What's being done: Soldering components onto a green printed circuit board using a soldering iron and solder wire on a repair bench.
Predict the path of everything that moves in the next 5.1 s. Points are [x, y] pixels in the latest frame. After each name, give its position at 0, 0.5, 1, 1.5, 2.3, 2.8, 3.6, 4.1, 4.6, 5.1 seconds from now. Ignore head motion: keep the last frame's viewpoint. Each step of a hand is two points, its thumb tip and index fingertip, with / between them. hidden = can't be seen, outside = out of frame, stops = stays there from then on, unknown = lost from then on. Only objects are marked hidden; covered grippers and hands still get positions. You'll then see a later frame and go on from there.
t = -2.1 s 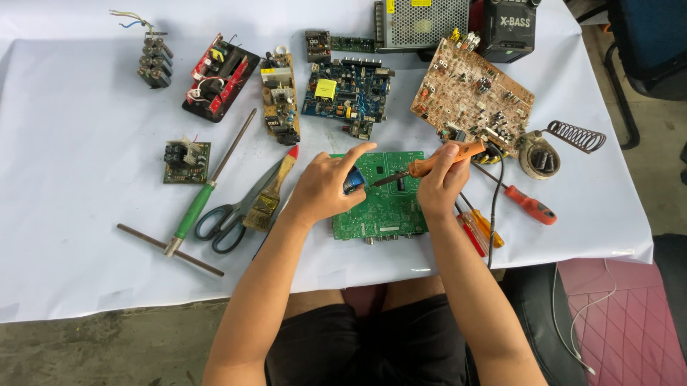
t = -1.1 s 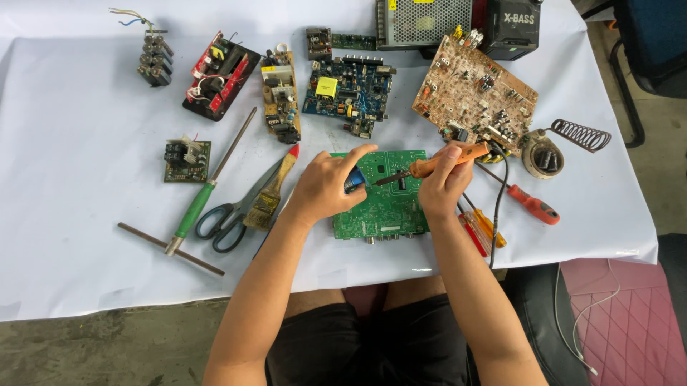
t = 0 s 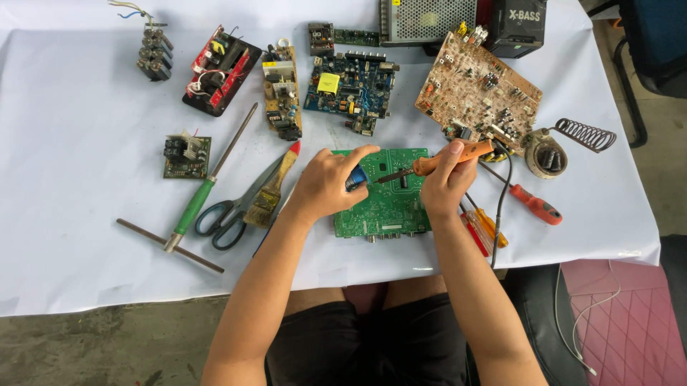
right hand: [459, 146]/[445, 148] [456, 146]/[442, 149] [461, 147]/[444, 151] [464, 147]/[447, 151] [465, 145]/[447, 154] [467, 145]/[447, 156] stops

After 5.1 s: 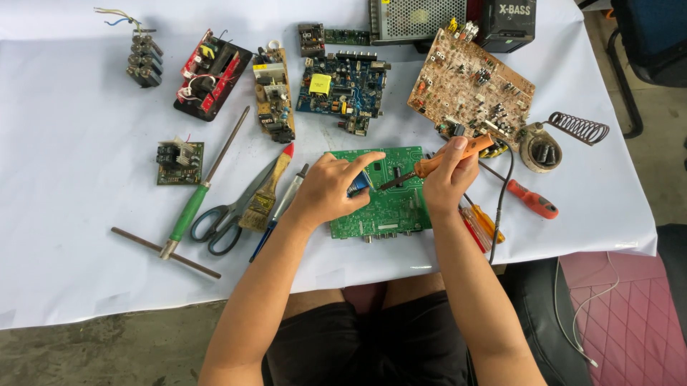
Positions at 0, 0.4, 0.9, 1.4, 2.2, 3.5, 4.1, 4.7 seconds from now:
right hand: [465, 143]/[444, 154] [465, 144]/[442, 154] [465, 142]/[441, 154] [462, 142]/[440, 154] [473, 143]/[449, 154] [476, 142]/[452, 152] [472, 142]/[449, 154] [478, 137]/[450, 155]

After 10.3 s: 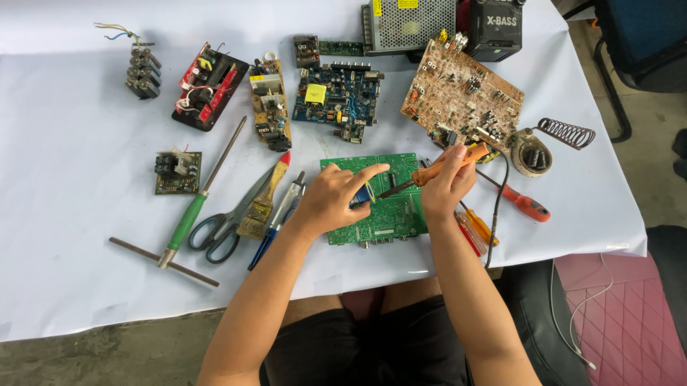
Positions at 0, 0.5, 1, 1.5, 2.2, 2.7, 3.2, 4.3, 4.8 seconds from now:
orange-handled soldering iron: [428, 173] [429, 173] [429, 173] [431, 171] [437, 167] [436, 167] [437, 166] [441, 165] [429, 155]
blue and yellow solder wire spool: [362, 194] [362, 194] [362, 194] [367, 197] [365, 184] [368, 188] [371, 191] [372, 184] [375, 163]
left hand: [365, 201]/[386, 164] [365, 202]/[386, 164] [365, 201]/[387, 164] [369, 204]/[390, 167] [366, 192]/[382, 155] [368, 194]/[387, 160] [372, 198]/[392, 164] [374, 191]/[388, 159] [392, 173]/[379, 137]
right hand: [463, 149]/[436, 163] [463, 149]/[436, 162] [463, 148]/[436, 162] [467, 147]/[440, 160] [476, 148]/[449, 158] [474, 147]/[449, 156] [475, 148]/[450, 156] [478, 151]/[454, 158] [451, 170]/[446, 141]

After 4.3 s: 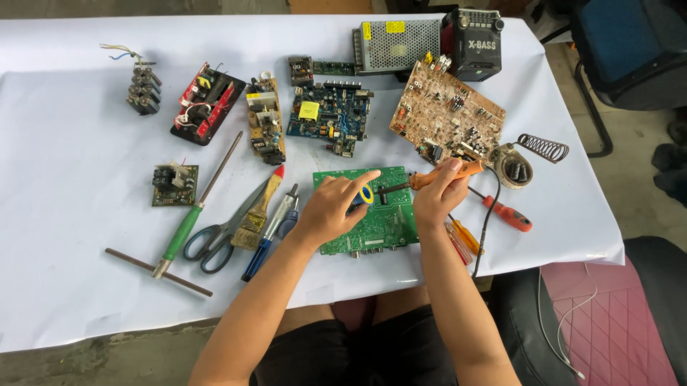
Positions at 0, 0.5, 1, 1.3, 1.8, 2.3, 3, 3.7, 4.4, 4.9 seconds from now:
orange-handled soldering iron: [427, 178] [415, 169] [409, 157] [390, 161] [399, 159] [407, 155] [408, 154] [398, 157] [396, 162] [402, 156]
blue and yellow solder wire spool: [362, 196] [364, 176] [361, 167] [353, 169] [357, 176] [344, 179] [344, 175] [345, 173] [337, 168] [338, 174]
left hand: [364, 203]/[376, 172] [380, 185]/[367, 151] [376, 174]/[368, 141] [366, 178]/[356, 147] [370, 187]/[359, 149] [368, 190]/[367, 161] [360, 187]/[360, 161] [359, 182]/[352, 144] [352, 174]/[345, 142] [355, 184]/[343, 140]
right hand: [461, 165]/[439, 171] [436, 183]/[431, 155] [378, 187]/[401, 176] [374, 180]/[387, 181] [384, 173]/[391, 178] [390, 169]/[403, 175] [393, 169]/[403, 173] [381, 173]/[397, 173] [382, 177]/[395, 178] [388, 170]/[400, 170]

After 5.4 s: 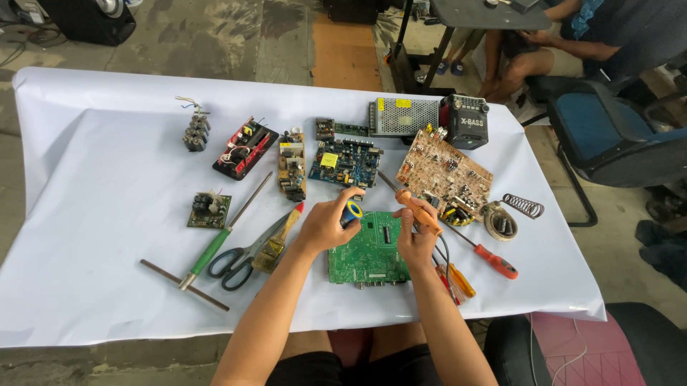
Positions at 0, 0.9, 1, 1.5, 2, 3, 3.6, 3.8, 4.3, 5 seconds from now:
orange-handled soldering iron: [410, 203] [412, 213] [413, 214] [410, 215] [411, 214] [417, 216] stops
right hand: [407, 208]/[410, 200] [422, 208]/[416, 206] [423, 208]/[418, 206] [421, 209]/[417, 208] [423, 209]/[418, 209] [427, 205]/[421, 207] [428, 207]/[421, 209] [430, 208]/[423, 210] stops

